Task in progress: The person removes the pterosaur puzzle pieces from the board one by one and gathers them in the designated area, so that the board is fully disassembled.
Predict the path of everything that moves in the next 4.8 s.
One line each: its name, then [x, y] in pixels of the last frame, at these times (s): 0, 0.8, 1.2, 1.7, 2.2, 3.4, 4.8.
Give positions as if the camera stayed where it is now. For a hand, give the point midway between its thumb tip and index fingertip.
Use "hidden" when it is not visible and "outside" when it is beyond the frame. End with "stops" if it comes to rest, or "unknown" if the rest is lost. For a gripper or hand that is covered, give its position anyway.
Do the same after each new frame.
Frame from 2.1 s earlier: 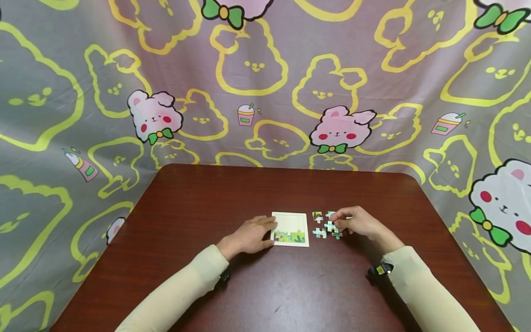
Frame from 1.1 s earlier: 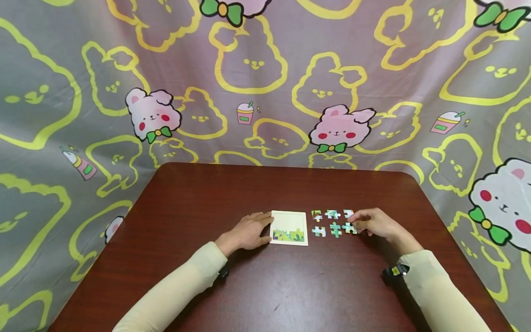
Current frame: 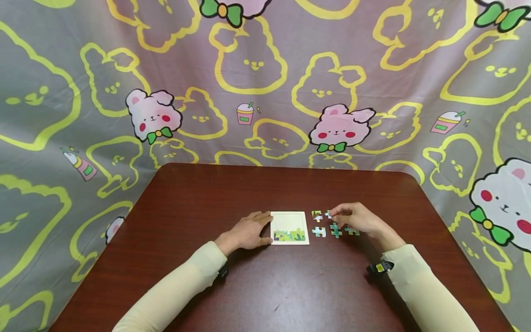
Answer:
right hand: [331, 218] [297, 224] [286, 230] stops

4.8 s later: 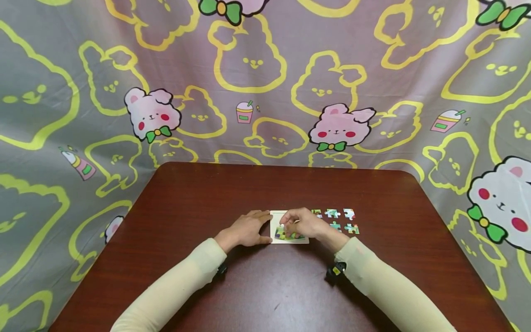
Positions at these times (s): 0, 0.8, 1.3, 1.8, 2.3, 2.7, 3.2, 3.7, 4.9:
green corner puzzle piece with purple patch: [281, 232] [301, 234] [313, 238] [321, 245] stops
right hand: [282, 228] [303, 227] [314, 232] [321, 240] [321, 240] [313, 236] [299, 230] [294, 233] [290, 232]

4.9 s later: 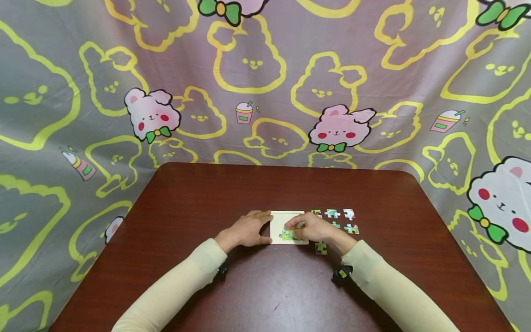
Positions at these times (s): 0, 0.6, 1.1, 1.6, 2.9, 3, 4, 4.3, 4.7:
green and yellow edge puzzle piece: [287, 235] [287, 236] [287, 236] [287, 237] [311, 235] [314, 236] [338, 246] stops
right hand: [290, 233] [290, 234] [290, 233] [288, 234] [313, 231] [316, 231] [340, 242] [341, 243] [337, 238]

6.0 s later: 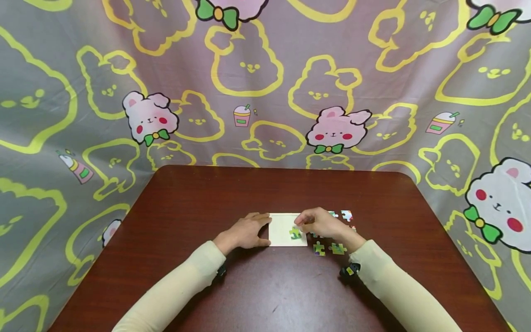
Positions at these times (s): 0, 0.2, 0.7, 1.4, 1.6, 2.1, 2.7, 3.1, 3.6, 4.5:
green corner puzzle piece with dark leaves: [295, 233] [295, 233] [294, 236] [293, 235] [293, 235] [296, 235] [312, 234] [323, 234] [341, 240] [356, 245]
right hand: [298, 228] [296, 230] [295, 232] [292, 232] [293, 232] [297, 230] [313, 228] [324, 228] [341, 232] [355, 239]

